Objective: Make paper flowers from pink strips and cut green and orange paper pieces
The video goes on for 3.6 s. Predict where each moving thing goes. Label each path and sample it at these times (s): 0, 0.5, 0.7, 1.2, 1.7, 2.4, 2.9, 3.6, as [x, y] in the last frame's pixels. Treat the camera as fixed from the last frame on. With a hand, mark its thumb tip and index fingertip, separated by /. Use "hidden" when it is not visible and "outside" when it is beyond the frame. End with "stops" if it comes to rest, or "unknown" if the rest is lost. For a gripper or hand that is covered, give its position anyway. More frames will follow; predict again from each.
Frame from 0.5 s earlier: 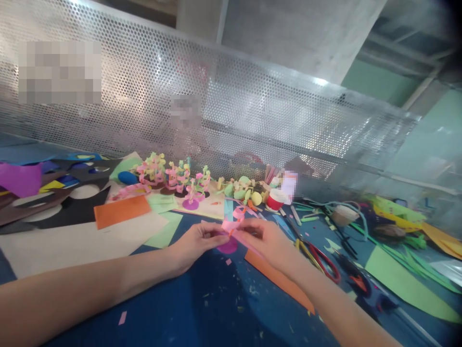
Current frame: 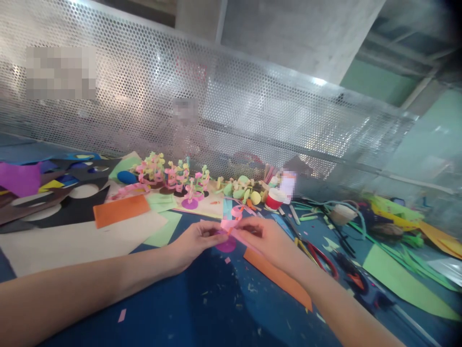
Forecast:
pink paper spiral flower on purple base: [228, 229] [229, 229] [228, 228] [227, 226] [227, 227] [226, 231] [223, 244] [234, 241]
left hand: [229, 237]/[230, 234] [229, 239]/[231, 234] [227, 232]/[224, 222] [225, 230]/[219, 227] [228, 238]/[224, 226] [225, 239]/[222, 229] [227, 263]/[233, 240] [232, 246]/[230, 239]
right hand: [235, 232]/[229, 231] [231, 231]/[231, 231] [232, 230]/[232, 231] [232, 231]/[231, 231] [229, 229]/[230, 228] [235, 262]/[233, 265] [227, 256]/[222, 254] [240, 227]/[242, 231]

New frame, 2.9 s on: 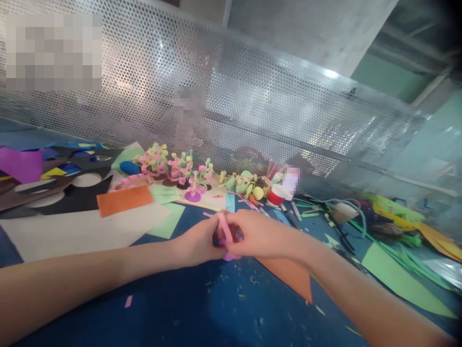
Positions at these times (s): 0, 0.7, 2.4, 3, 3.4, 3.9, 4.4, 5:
pink paper spiral flower on purple base: [227, 237] [238, 234] [239, 226] [236, 221] [234, 221] stops
dark blue hot glue gun: [367, 281] [367, 281] [367, 281] [363, 275] [339, 266] [296, 250] [272, 257] [268, 250]
left hand: [231, 255]/[237, 233] [237, 239]/[234, 232] [237, 240]/[240, 241] [234, 232]/[237, 230] [233, 233]/[235, 232] stops
right hand: [232, 248]/[227, 246] [245, 221]/[246, 224] [244, 238]/[240, 241] [368, 278]/[377, 293] unknown

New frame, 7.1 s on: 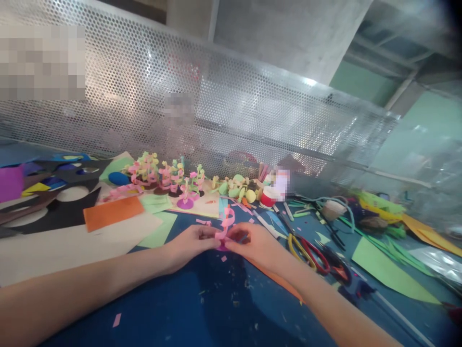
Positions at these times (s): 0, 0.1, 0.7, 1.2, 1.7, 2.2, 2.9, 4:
pink paper spiral flower on purple base: [225, 230] [226, 231] [227, 234] [231, 231] [228, 228] [225, 243] [228, 252] [228, 245]
left hand: [224, 243]/[231, 242] [225, 244]/[230, 243] [223, 246]/[223, 229] [226, 240]/[228, 229] [226, 240]/[233, 235] [224, 249]/[229, 240] [226, 258]/[231, 244] [225, 243]/[226, 238]
right hand: [226, 242]/[226, 240] [225, 242]/[224, 240] [226, 242]/[226, 241] [230, 236]/[229, 237] [255, 241]/[242, 237] [230, 259]/[236, 263] [230, 245]/[226, 245] [231, 236]/[229, 236]

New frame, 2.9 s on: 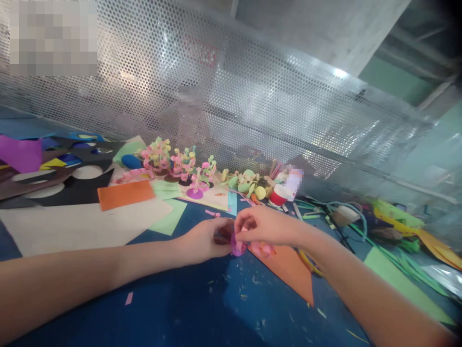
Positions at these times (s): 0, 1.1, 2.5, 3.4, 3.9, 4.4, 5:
pink paper spiral flower on purple base: [240, 246] [240, 239] [241, 243] [237, 223] [231, 223] [231, 216] [241, 230]
left hand: [238, 251]/[243, 238] [238, 236]/[237, 232] [235, 247]/[239, 233] [234, 227]/[236, 223] [229, 226]/[225, 199] [230, 228]/[226, 204] [239, 237]/[242, 233]
right hand: [243, 239]/[239, 238] [244, 231]/[241, 230] [241, 236]/[239, 235] [246, 225]/[243, 224] [253, 217]/[255, 219] [243, 227]/[244, 223] [242, 234]/[234, 231]

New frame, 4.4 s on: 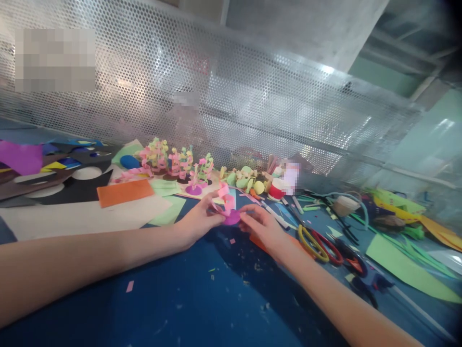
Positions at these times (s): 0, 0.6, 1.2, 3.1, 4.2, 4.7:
pink paper spiral flower on purple base: [229, 205] [239, 217] [231, 208] [210, 243] [210, 249] [210, 247]
scissors with red and yellow handles: [313, 239] [313, 239] [313, 241] [268, 295] [275, 299] [277, 288]
left hand: [228, 216]/[224, 195] [237, 222]/[240, 219] [234, 219]/[236, 218] [205, 247]/[207, 245] [204, 255]/[209, 255] [207, 253]/[210, 252]
right hand: [241, 214]/[243, 212] [240, 221]/[233, 220] [311, 232]/[322, 238] outside/[277, 327] outside/[276, 327] [268, 332]/[290, 318]

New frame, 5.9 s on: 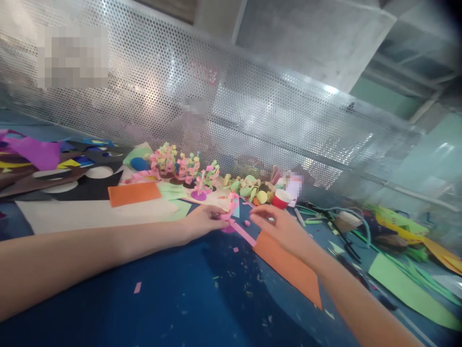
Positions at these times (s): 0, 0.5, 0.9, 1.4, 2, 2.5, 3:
pink paper spiral flower on purple base: [230, 217] [231, 224] [230, 226] [230, 225] [232, 227] [231, 225] [228, 219]
scissors with red and yellow handles: [317, 247] [305, 245] stops
left hand: [232, 224]/[231, 221] [228, 235]/[228, 230] [231, 236]/[227, 235] [233, 234]/[227, 234] [233, 236]/[234, 227] [235, 236]/[231, 231] [232, 227]/[229, 222]
right hand: [256, 219]/[254, 218] [234, 235]/[232, 238] [233, 237]/[234, 242] [234, 236]/[235, 242] [237, 231]/[237, 237] [235, 234]/[235, 242] [237, 237]/[239, 244]

